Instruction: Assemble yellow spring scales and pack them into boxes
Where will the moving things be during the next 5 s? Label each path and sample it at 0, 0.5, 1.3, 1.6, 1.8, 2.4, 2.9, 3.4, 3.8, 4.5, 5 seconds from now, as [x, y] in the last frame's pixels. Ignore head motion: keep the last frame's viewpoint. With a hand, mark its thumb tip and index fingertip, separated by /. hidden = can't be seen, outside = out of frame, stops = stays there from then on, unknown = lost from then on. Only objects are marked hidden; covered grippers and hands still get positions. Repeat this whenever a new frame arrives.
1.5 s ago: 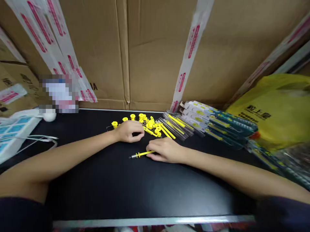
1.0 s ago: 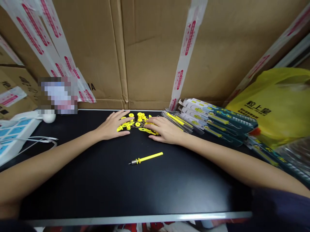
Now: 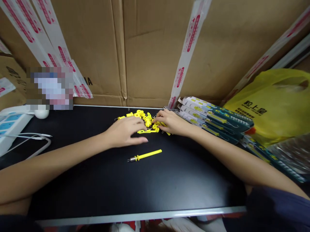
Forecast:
yellow scale rod with metal spring: [145, 155] [143, 141] [139, 138] [149, 144] [148, 146] [144, 141] [141, 136] [143, 141] [143, 143] [143, 142] [139, 137]
yellow plastic end cap: hidden [154, 127] [150, 137] [146, 144] [144, 145] [140, 140] [134, 135] hidden hidden hidden hidden
pile of yellow parts and hooks: [143, 121] [135, 120] stops
left hand: [147, 141]/[146, 133] [142, 143]/[138, 143] [141, 140]/[140, 138] [145, 154]/[147, 140] [146, 154]/[147, 141] [144, 144]/[144, 137] [136, 137]/[137, 135] [143, 144]/[145, 142] [143, 144]/[144, 144] [143, 144]/[144, 143] [140, 139]/[142, 137]
right hand: [158, 125]/[153, 123] [156, 129]/[153, 126] [150, 141]/[149, 135] [146, 150]/[148, 141] [144, 151]/[150, 144] [147, 143]/[150, 140] [152, 135]/[154, 134] [151, 135]/[149, 135] [150, 127]/[148, 127] [146, 126]/[146, 128] [152, 119]/[154, 119]

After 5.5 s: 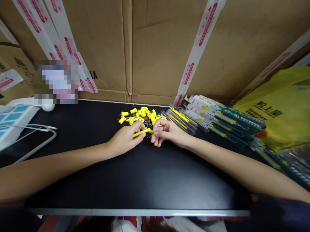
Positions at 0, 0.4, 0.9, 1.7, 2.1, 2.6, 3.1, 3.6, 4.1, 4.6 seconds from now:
yellow scale rod with metal spring: [139, 133] [139, 134] [142, 136] [141, 138] [142, 138] [142, 137] [143, 137] [147, 138] stops
metal wire hook: [159, 133] [156, 133] [157, 134] [160, 137] [157, 139] [152, 140] [151, 135] hidden hidden hidden
left hand: [144, 134]/[145, 132] [146, 135]/[141, 140] [146, 139]/[144, 143] [147, 138]/[145, 142] [148, 140]/[146, 142] [147, 140]/[143, 142] [145, 140]/[142, 142] [145, 140]/[141, 142] [145, 141]/[142, 144] [145, 139]/[145, 143]
right hand: [153, 133]/[155, 132] [153, 133]/[153, 132] [149, 137]/[151, 140] [148, 142]/[156, 138] [148, 144]/[152, 141] [148, 141]/[153, 138] [149, 140]/[151, 136] [150, 142]/[153, 144] stops

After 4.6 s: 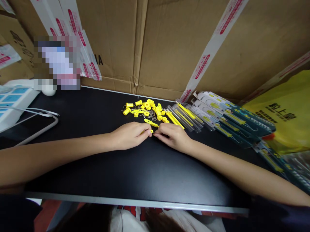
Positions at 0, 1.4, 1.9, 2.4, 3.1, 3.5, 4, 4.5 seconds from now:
left hand: [150, 132]/[149, 137] [148, 137]/[144, 138] stops

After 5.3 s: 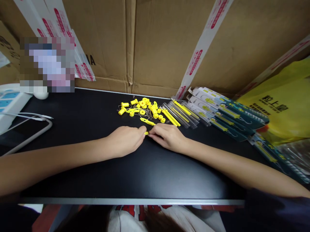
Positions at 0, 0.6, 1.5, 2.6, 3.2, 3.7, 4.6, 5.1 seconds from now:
yellow scale rod with metal spring: [146, 133] [147, 133] [147, 134] [148, 134] [148, 135] [152, 139] [153, 138] [152, 140]
left hand: [143, 136]/[139, 138] [143, 136]/[140, 140] [145, 137]/[142, 141] [146, 136]/[146, 142] [155, 144]/[145, 139] [152, 147]/[147, 140] [154, 148]/[148, 141] [151, 151]/[144, 143]
right hand: [150, 136]/[152, 137] [150, 136]/[154, 138] [150, 137]/[155, 139] [151, 137]/[158, 142] [151, 137]/[158, 142] [150, 140]/[152, 130] [153, 134]/[155, 140] [152, 135]/[156, 141]

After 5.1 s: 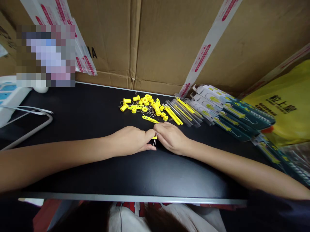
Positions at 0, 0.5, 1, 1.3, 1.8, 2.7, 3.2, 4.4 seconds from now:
yellow scale rod with metal spring: [154, 138] [153, 139] [150, 134] [148, 134] [148, 128] [147, 113] [143, 112] [137, 127]
yellow plastic end cap: hidden hidden hidden hidden [143, 131] [152, 124] hidden [125, 140]
metal wire hook: [155, 142] [156, 142] [156, 131] [150, 143] [167, 127] [145, 134] hidden hidden
left hand: [153, 149]/[146, 140] [156, 149]/[144, 145] [149, 137]/[144, 137] [147, 138]/[144, 137] [148, 115]/[145, 90] [148, 107]/[149, 103] [146, 115]/[152, 113] [151, 117]/[150, 125]
right hand: [154, 133]/[158, 138] [155, 130]/[156, 136] [158, 131]/[155, 130] [151, 138]/[155, 139] [163, 118]/[165, 124] [153, 131]/[157, 137] [170, 105]/[169, 109] [153, 119]/[155, 120]

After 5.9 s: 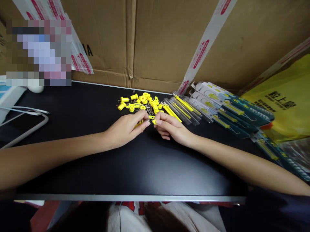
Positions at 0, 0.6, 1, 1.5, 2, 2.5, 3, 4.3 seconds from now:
yellow scale rod with metal spring: [139, 122] [138, 125] [138, 125] [140, 125] [140, 127] [140, 128] stops
short yellow hanger stem: [155, 122] [155, 123] [157, 126] [157, 128] [158, 129] [157, 129] [156, 130] [155, 120]
left hand: [149, 123]/[146, 125] [149, 125]/[145, 126] [148, 125]/[146, 127] [148, 125]/[146, 126] [150, 126]/[145, 129] [151, 127]/[145, 130] [150, 127]/[146, 128] [149, 122]/[145, 133]
right hand: [155, 120]/[158, 126] [155, 121]/[159, 128] [154, 122]/[158, 129] [153, 124]/[158, 131] [153, 129]/[160, 134] [153, 129]/[159, 133] [151, 125]/[156, 133] [160, 120]/[156, 121]

